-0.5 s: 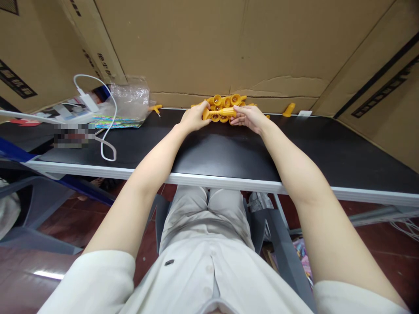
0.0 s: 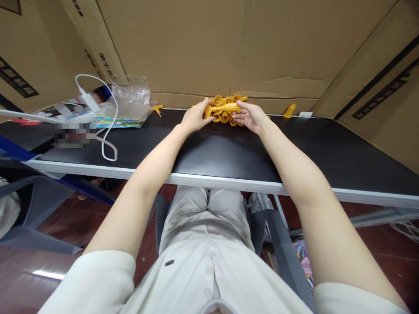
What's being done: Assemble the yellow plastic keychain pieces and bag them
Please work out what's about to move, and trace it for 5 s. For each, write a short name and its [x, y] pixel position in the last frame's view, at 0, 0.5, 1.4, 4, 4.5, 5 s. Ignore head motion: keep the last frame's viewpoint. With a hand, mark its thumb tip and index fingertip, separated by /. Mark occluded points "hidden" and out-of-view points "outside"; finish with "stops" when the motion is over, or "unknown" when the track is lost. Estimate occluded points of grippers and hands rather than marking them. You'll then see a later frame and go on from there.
yellow plastic horn-shaped piece with T-handle: [225, 108] [247, 75] [230, 95] stops
yellow T-handle stem with spring: [156, 108] [156, 108] [156, 108] [178, 110] [179, 114] [189, 125]
left hand: [210, 119]/[213, 102] [209, 121]/[211, 124] [209, 124]/[210, 126] [180, 114]/[180, 112] [179, 124]/[180, 118] [182, 128]/[185, 121]
right hand: [230, 97]/[236, 106] [236, 83]/[244, 79] unknown

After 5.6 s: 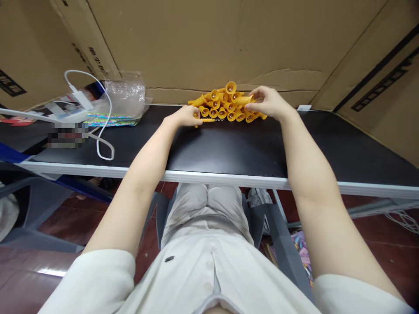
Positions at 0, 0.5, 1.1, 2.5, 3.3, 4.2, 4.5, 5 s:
yellow T-handle stem with spring: [206, 120] [209, 118] [209, 119] [210, 114] [209, 113] stops
yellow plastic cone sleeve: [244, 100] [233, 115] [234, 115] [228, 113] [227, 114] stops
left hand: [201, 124]/[198, 123] [203, 122]/[201, 120] [201, 124]/[200, 120] [207, 120]/[208, 116] [205, 119]/[207, 113] stops
right hand: [245, 107]/[247, 98] [232, 124]/[234, 115] [235, 123]/[235, 114] [225, 103]/[228, 116] [223, 113]/[231, 114] [229, 95]/[225, 118] [225, 100]/[227, 114] [224, 115]/[230, 112]

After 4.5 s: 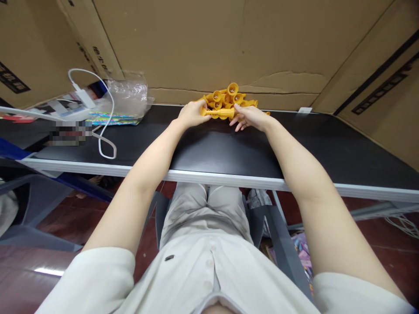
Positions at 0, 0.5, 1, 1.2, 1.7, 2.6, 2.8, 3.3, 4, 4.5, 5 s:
yellow T-handle stem with spring: [209, 113] [209, 112] [210, 112] [209, 113] [210, 112] [211, 112] [210, 112] [210, 113] [212, 111] [213, 109] [219, 102]
yellow plastic cone sleeve: [227, 113] [227, 112] [227, 113] [226, 114] [227, 114] [228, 112] [228, 113] [228, 112] [229, 111] [231, 110] [236, 103]
left hand: [208, 118]/[207, 112] [208, 118]/[207, 111] [209, 118]/[207, 112] [209, 119]/[207, 112] [209, 119]/[209, 110] [210, 119]/[209, 110] [210, 119]/[209, 111] [211, 119]/[210, 111] [211, 118]/[210, 110] [211, 117]/[211, 106] [214, 118]/[218, 91]
right hand: [227, 101]/[229, 115] [226, 116]/[231, 113] [225, 115]/[231, 114] [225, 113]/[230, 115] [228, 105]/[231, 117] [226, 101]/[232, 116] [226, 102]/[234, 116] [227, 102]/[235, 116] [230, 103]/[238, 115] [228, 100]/[237, 114] [238, 90]/[236, 101]

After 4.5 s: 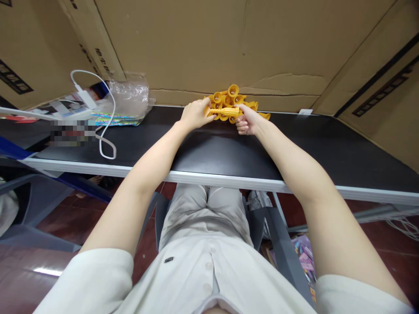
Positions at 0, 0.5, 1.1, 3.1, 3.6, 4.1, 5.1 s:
yellow T-handle stem with spring: [213, 111] [219, 104] [263, 58] hidden hidden hidden hidden
yellow plastic cone sleeve: [231, 112] [236, 105] [270, 76] hidden hidden hidden hidden
pile of yellow plastic pieces: [229, 104] [229, 104] [229, 104] [238, 108] [257, 110] [261, 110] [269, 110]
left hand: [211, 118]/[211, 107] [215, 119]/[219, 92] [206, 116]/[209, 104] unknown
right hand: [228, 102]/[238, 116] [238, 92]/[237, 103] [271, 78]/[275, 74] [258, 102]/[254, 103] [290, 96]/[281, 102] [303, 90]/[298, 92] [237, 111]/[228, 107]

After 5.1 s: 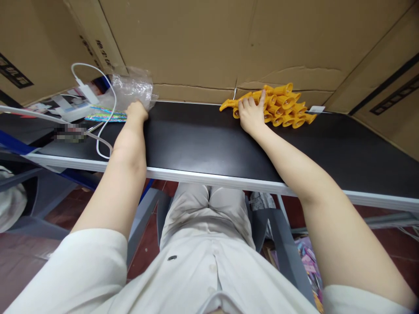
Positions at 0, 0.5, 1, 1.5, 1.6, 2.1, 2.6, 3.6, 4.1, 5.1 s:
clear plastic bag with colorful header: [133, 94] [136, 79] [187, 67] [195, 106] [194, 109] [191, 109] [188, 111] [186, 112] [184, 109] [194, 115]
yellow plastic horn-shaped piece with T-handle: [232, 104] [233, 104] [234, 105] [235, 106] [235, 106] [236, 106] [228, 104] [220, 111] [221, 119] [212, 120]
left hand: [155, 107]/[138, 104] [145, 101]/[142, 99] [195, 95]/[194, 97] [178, 116]/[184, 114] [179, 116]/[182, 114] [187, 117]/[182, 115] [183, 119]/[180, 113] [208, 127]/[199, 121] [206, 123]/[203, 122] unknown
right hand: [242, 108]/[233, 103] [244, 110]/[236, 104] [244, 109]/[237, 103] [243, 108]/[237, 104] [241, 109]/[237, 103] [241, 104]/[240, 104] [227, 110]/[230, 105] [220, 118]/[222, 112] [220, 125]/[225, 121] [220, 127]/[220, 122]

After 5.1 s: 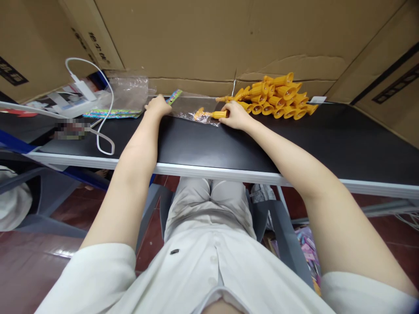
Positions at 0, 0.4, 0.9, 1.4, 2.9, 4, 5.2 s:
clear plastic bag with colorful header: [193, 109] [198, 105] [197, 107] [201, 109] [191, 105] [191, 108] [202, 113]
yellow plastic horn-shaped piece with T-handle: [212, 114] [205, 109] [192, 109] [193, 113] [179, 110] [176, 113] [190, 118]
yellow plastic horn-shaped piece with T-handle: hidden hidden hidden hidden [231, 91] [217, 110] [205, 108]
right hand: [220, 121]/[220, 116] [207, 115]/[213, 110] [200, 117]/[207, 112] [197, 123]/[200, 112] [230, 96]/[231, 95] [222, 113]/[225, 105] [203, 94]/[215, 96]

